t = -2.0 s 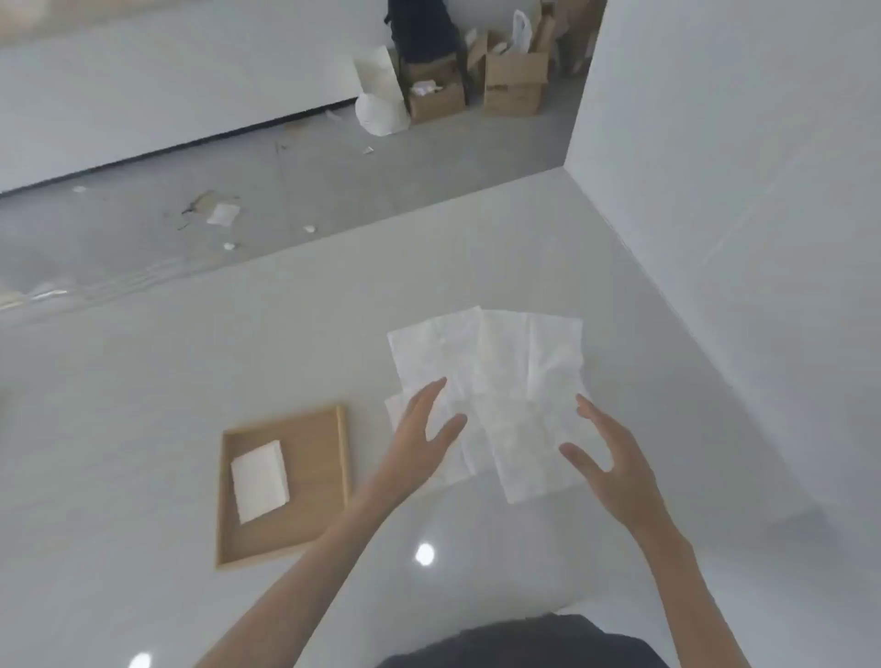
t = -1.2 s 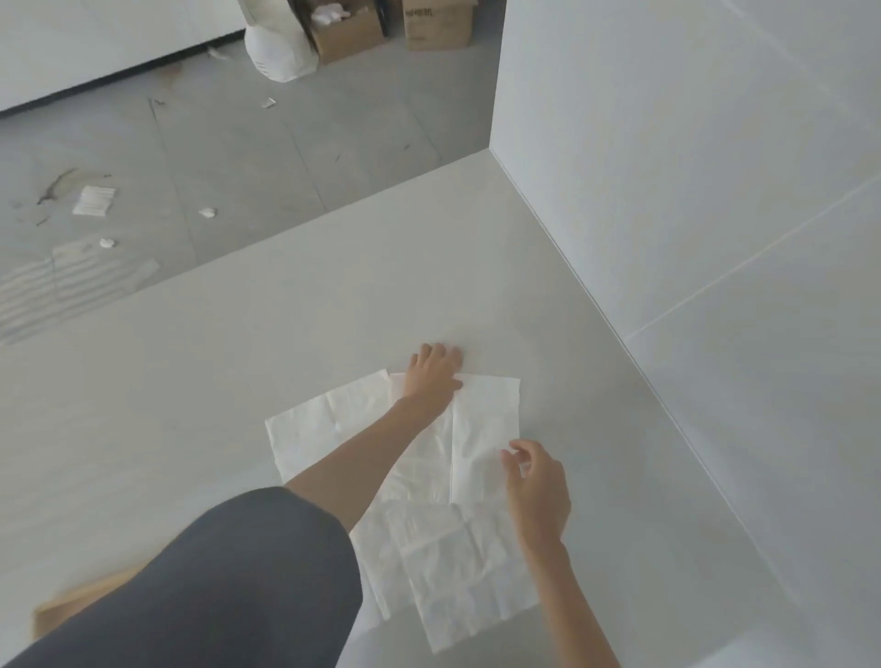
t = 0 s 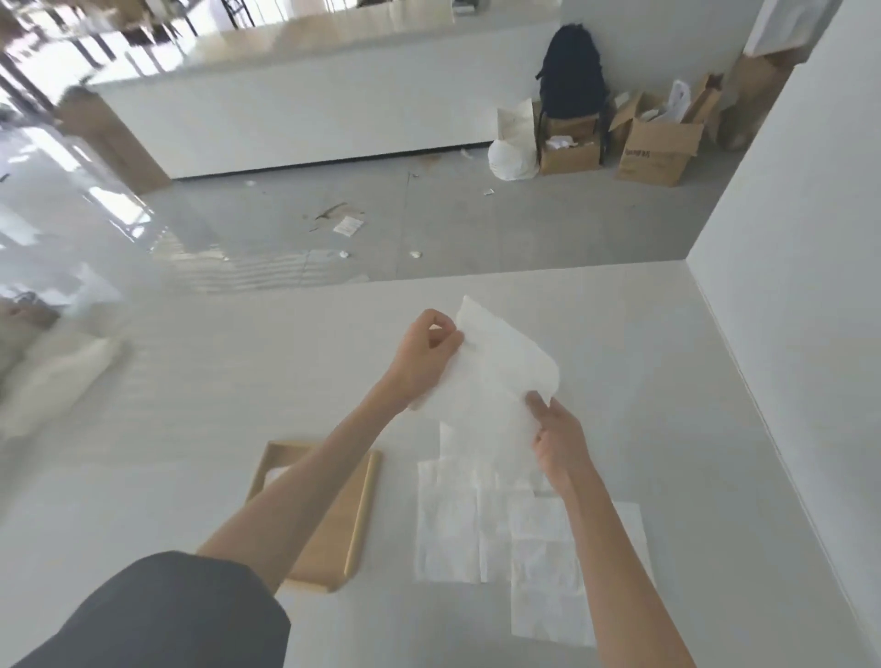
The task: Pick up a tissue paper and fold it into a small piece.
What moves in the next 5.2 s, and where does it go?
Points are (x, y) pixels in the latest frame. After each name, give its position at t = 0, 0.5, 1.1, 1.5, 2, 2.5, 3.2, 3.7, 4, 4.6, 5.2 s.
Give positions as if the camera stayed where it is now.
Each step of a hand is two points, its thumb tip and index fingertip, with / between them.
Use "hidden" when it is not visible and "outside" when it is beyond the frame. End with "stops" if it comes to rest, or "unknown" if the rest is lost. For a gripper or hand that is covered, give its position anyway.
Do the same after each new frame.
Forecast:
white tissue paper: (490, 379) (368, 414) (232, 370) (197, 305) (96, 216) (91, 265) (101, 262) (130, 236) (148, 242) (114, 279) (83, 271)
left hand: (457, 335)/(449, 339) (294, 402)/(289, 388) (143, 355)/(148, 313) (100, 305)/(94, 245) (3, 203)/outside (15, 222)/(16, 168) outside/(11, 170) (30, 222)/(14, 190) (35, 230)/(34, 214) (113, 313)/(128, 316) (111, 334)/(138, 313)
right hand: (523, 393)/(517, 393) (403, 392)/(403, 383) (256, 341)/(270, 323) (241, 281)/(232, 264) (225, 132)/(149, 132) (97, 280)/(105, 248) (161, 243)/(136, 209) (144, 152)/(232, 195) (125, 134)/(200, 173) outside outside

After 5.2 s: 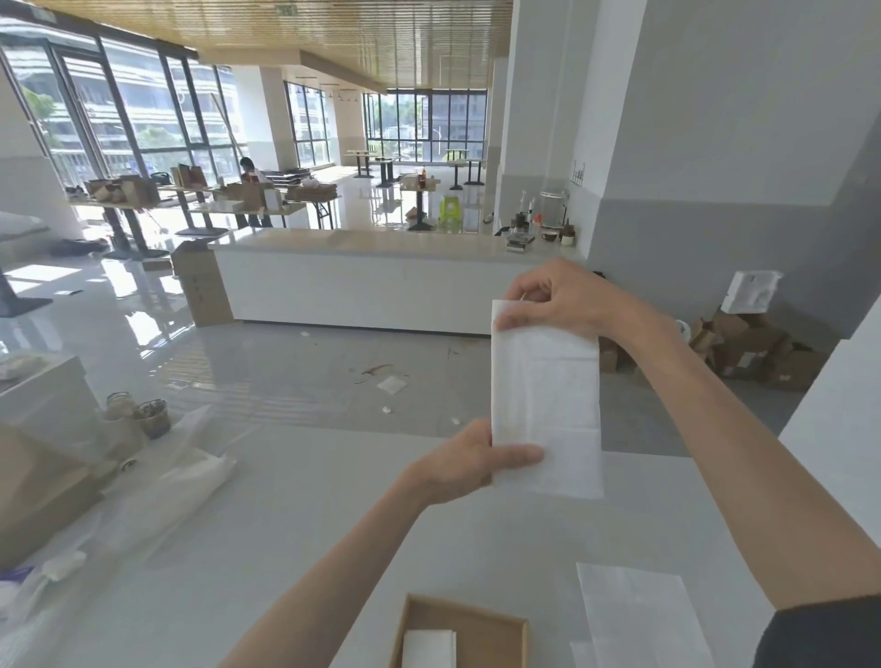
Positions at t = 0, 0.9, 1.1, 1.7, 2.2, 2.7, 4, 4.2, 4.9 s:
white tissue paper: (546, 402) (502, 390) (509, 384) (531, 392) (521, 383) (528, 370) (531, 368) (524, 362) (528, 398)
left hand: (536, 448)/(551, 436) (478, 359)/(492, 379) (477, 360)/(491, 364) (488, 358)/(504, 356) (481, 352)/(492, 355) (485, 337)/(497, 342) (482, 330)/(508, 349) (491, 355)/(497, 347) (530, 408)/(545, 410)
right hand: (491, 321)/(502, 319) (522, 365)/(515, 369) (529, 362)/(521, 360) (566, 352)/(558, 350) (577, 325)/(550, 315) (542, 358)/(546, 343) (560, 355)/(544, 349) (556, 339)/(538, 319) (538, 370)/(523, 328)

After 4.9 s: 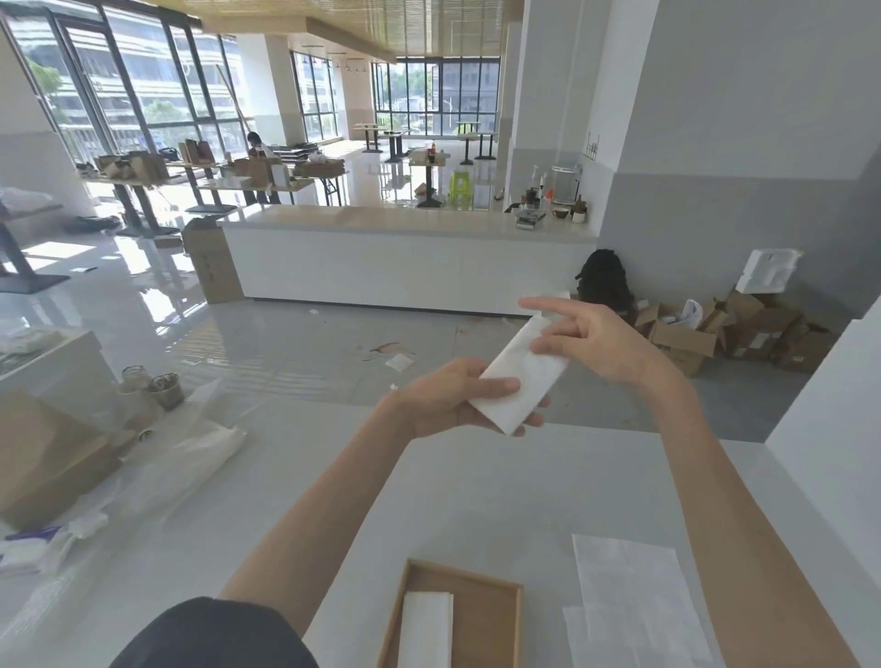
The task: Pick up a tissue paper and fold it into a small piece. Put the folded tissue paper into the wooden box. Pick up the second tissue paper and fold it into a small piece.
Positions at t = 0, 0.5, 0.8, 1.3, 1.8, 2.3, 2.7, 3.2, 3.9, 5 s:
white tissue paper: (520, 373) (527, 402) (489, 435) (445, 584) (427, 624) (428, 625) (435, 624) (457, 639) (457, 633) (448, 639)
folded white tissue stack: (427, 629) (427, 629) (427, 629) (427, 629) (427, 629) (431, 561) (443, 575) (466, 595) (470, 601) (491, 624)
left hand: (521, 383)/(537, 386) (539, 417)/(553, 401) (489, 437)/(505, 435) (428, 577)/(430, 584) (408, 611)/(413, 622) (408, 648)/(413, 618) (422, 649)/(426, 628) (429, 651)/(445, 611) (444, 652)/(440, 605) (498, 612)/(500, 568)
right hand: (531, 347)/(517, 305) (569, 351)/(523, 333) (501, 421)/(489, 426) (455, 585)/(453, 579) (434, 627)/(441, 614) (442, 622)/(458, 603) (447, 634)/(461, 632) (468, 649)/(487, 617) (468, 648)/(475, 612) (543, 611)/(559, 587)

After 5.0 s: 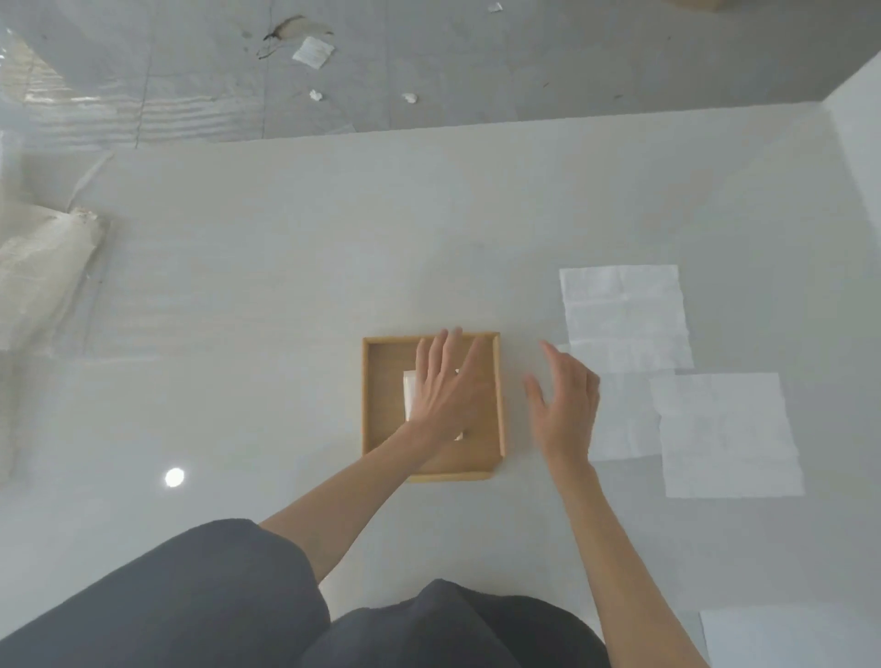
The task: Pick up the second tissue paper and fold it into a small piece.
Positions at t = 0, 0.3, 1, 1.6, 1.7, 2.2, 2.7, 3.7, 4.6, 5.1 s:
white tissue paper: (725, 434) (725, 434) (747, 442) (645, 318) (545, 313) (388, 228) (434, 81) outside outside outside
left hand: (478, 380)/(477, 336) (662, 367)/(661, 355) (736, 384)/(738, 376) (607, 309)/(597, 316) (492, 311)/(485, 319) (281, 228)/(283, 219) (298, 140)/(306, 79) outside outside outside
right hand: (529, 375)/(548, 347) (774, 408)/(789, 401) (815, 478)/(812, 475) (652, 324)/(632, 312) (563, 316)/(548, 317) (455, 206)/(442, 186) (584, 62)/(554, 41) unknown

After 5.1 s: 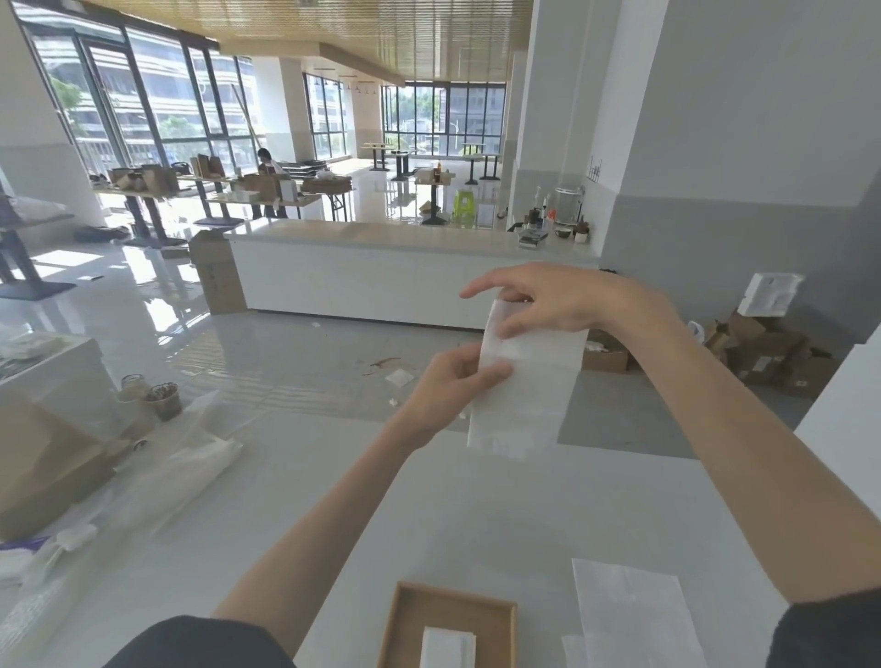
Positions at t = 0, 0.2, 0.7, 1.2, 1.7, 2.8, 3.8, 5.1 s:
white tissue paper: (527, 379) (518, 378) (494, 381) (502, 379) (507, 378) (518, 363) (531, 359) (470, 380)
left hand: (506, 361)/(514, 361) (494, 347)/(502, 345) (466, 350)/(478, 367) (474, 356)/(480, 340) (466, 344)/(476, 332) (484, 356)/(491, 338) (495, 340)/(497, 355) (459, 405)/(480, 357)
right hand: (497, 332)/(459, 297) (523, 261)/(523, 241) (517, 354)/(529, 321) (524, 355)/(525, 338) (532, 343)/(532, 329) (542, 340)/(537, 311) (554, 333)/(548, 337) (481, 381)/(447, 348)

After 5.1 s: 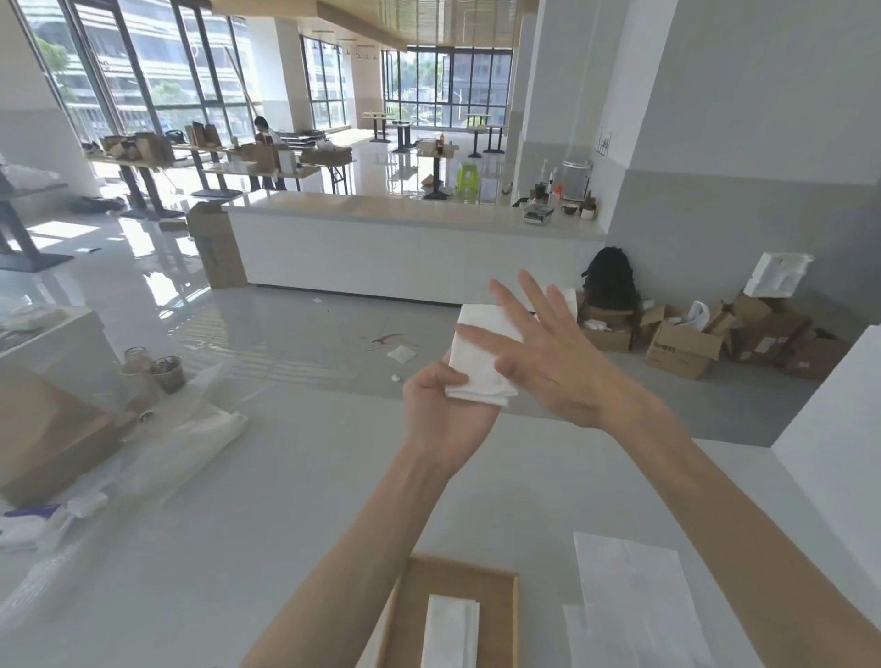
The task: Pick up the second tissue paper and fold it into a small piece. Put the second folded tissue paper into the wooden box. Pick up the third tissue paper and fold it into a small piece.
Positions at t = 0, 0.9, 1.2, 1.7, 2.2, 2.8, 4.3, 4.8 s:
white tissue paper: (485, 355) (462, 467) (452, 611) (451, 647) (451, 644) (446, 629) stops
white tissue paper: (636, 590) (636, 590) (636, 590) (636, 590) (636, 590) (642, 582) (511, 513) (473, 498)
left hand: (474, 381)/(495, 332) (451, 468)/(461, 460) (434, 604)/(437, 609) (430, 634)/(426, 627) (424, 643)/(428, 598) (599, 553)/(601, 554) (471, 493)/(472, 489) (414, 465)/(426, 461)
right hand: (498, 356)/(461, 322) (477, 468)/(469, 462) (469, 606)/(466, 600) (464, 636)/(472, 624) (472, 655)/(472, 619) (717, 644)/(716, 643) (557, 488)/(538, 481) (519, 476)/(508, 459)

